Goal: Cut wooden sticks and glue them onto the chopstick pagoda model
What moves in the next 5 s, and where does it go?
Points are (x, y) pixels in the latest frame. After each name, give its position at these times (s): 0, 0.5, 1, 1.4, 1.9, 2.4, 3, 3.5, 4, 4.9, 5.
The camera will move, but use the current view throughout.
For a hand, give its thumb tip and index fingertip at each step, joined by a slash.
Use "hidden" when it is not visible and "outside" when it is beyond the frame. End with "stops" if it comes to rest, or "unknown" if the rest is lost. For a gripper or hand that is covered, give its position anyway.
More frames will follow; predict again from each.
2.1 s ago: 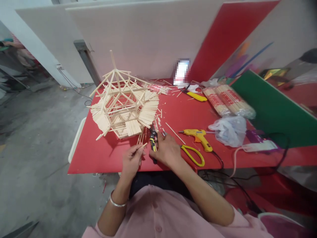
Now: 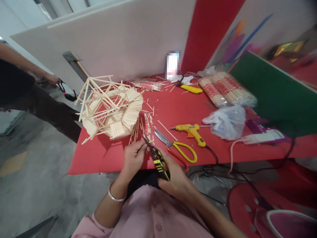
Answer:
black and yellow pliers: (155, 155) (153, 157) (151, 158) (154, 159) (154, 153) (151, 143) (147, 137) stops
scissors with red and yellow handles: (173, 145) (173, 145) (173, 145) (173, 145) (173, 145) (173, 145) (173, 145) (173, 145) (173, 144) (163, 158) (163, 158)
short wooden stick: (144, 146) (142, 147) (139, 146) (138, 146) (135, 142) (136, 141) (138, 146) (138, 145) (144, 145) (142, 146) (141, 146)
left hand: (147, 145)/(149, 150) (146, 146)/(145, 154) (143, 145)/(140, 154) (142, 142)/(142, 149) (139, 141)/(140, 146) (138, 141)/(139, 140) (140, 147)/(140, 148) (139, 144)/(139, 144) (144, 146)/(144, 143) (146, 147)/(144, 146) (147, 147)/(145, 146)
right hand: (162, 179)/(155, 148) (161, 180)/(153, 149) (158, 180)/(151, 150) (158, 182)/(151, 151) (161, 172)/(152, 159) (152, 156)/(156, 140) (141, 145)/(141, 147) (161, 147)/(159, 142) (178, 156)/(175, 140) (158, 165)/(157, 146) (157, 165)/(157, 145)

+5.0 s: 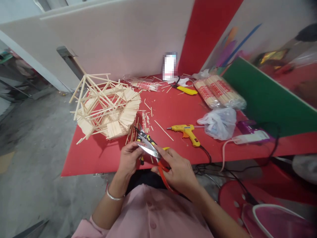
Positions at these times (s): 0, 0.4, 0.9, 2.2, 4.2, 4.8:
scissors with red and yellow handles: (160, 157) (159, 158) (159, 158) (169, 146) stops
yellow hot glue gun: (187, 131) (187, 131) (187, 131) (187, 131) (176, 115) (142, 112)
left hand: (144, 147)/(142, 146) (143, 147)/(142, 147) (142, 147)/(141, 148) (142, 148)/(143, 150) (124, 133)/(125, 136) (124, 132)/(125, 134)
right hand: (154, 165)/(154, 145) (151, 167)/(154, 146) (151, 167)/(153, 147) (144, 148)/(143, 149) (162, 131)/(175, 129) (140, 120)/(147, 116)

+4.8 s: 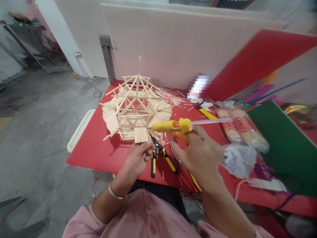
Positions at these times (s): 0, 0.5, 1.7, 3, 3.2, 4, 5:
yellow hot glue gun: (177, 128) (172, 126) (172, 125) (174, 126) (173, 126) (171, 125) (184, 130)
right hand: (174, 135)/(183, 134) (175, 133)/(178, 126) (175, 132)/(180, 128) (175, 133)/(180, 128) (174, 132)/(179, 126) (174, 131)/(178, 128) (184, 137)/(189, 134)

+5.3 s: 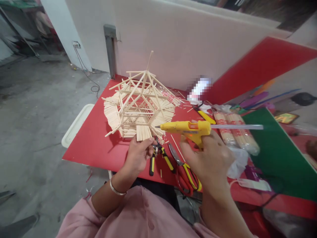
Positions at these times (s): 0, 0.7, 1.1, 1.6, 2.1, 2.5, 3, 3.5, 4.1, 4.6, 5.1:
yellow hot glue gun: (192, 129) (196, 152) (199, 152) stops
short wooden stick: hidden hidden (156, 148) (151, 141) (152, 138) stops
right hand: (185, 137)/(194, 143) (200, 156)/(200, 154) (161, 151)/(157, 149) (155, 146)/(153, 140) stops

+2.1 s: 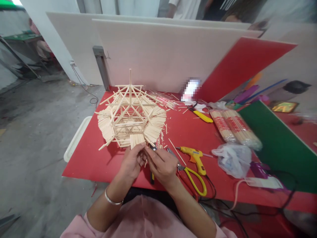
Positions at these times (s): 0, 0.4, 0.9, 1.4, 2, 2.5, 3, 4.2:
right hand: (148, 154)/(146, 146) (150, 152)/(146, 147) (148, 153)/(147, 147) (149, 152)/(146, 146) (150, 152)/(146, 146) (150, 153)/(146, 146) (150, 154)/(147, 147) (191, 153)/(190, 148)

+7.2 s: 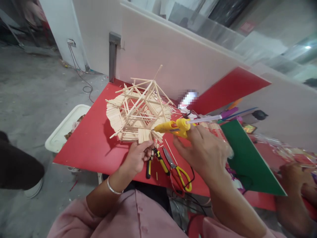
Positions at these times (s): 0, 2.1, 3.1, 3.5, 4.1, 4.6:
yellow hot glue gun: (177, 127) hidden (192, 153) stops
long wooden stick: (171, 152) (171, 152) (171, 152) (172, 147) (208, 150) (179, 198)
left hand: (153, 141)/(151, 143) (146, 158)/(142, 161) (147, 161)/(146, 163) (152, 160)/(151, 164) (162, 166)/(159, 169) (178, 171)/(169, 172)

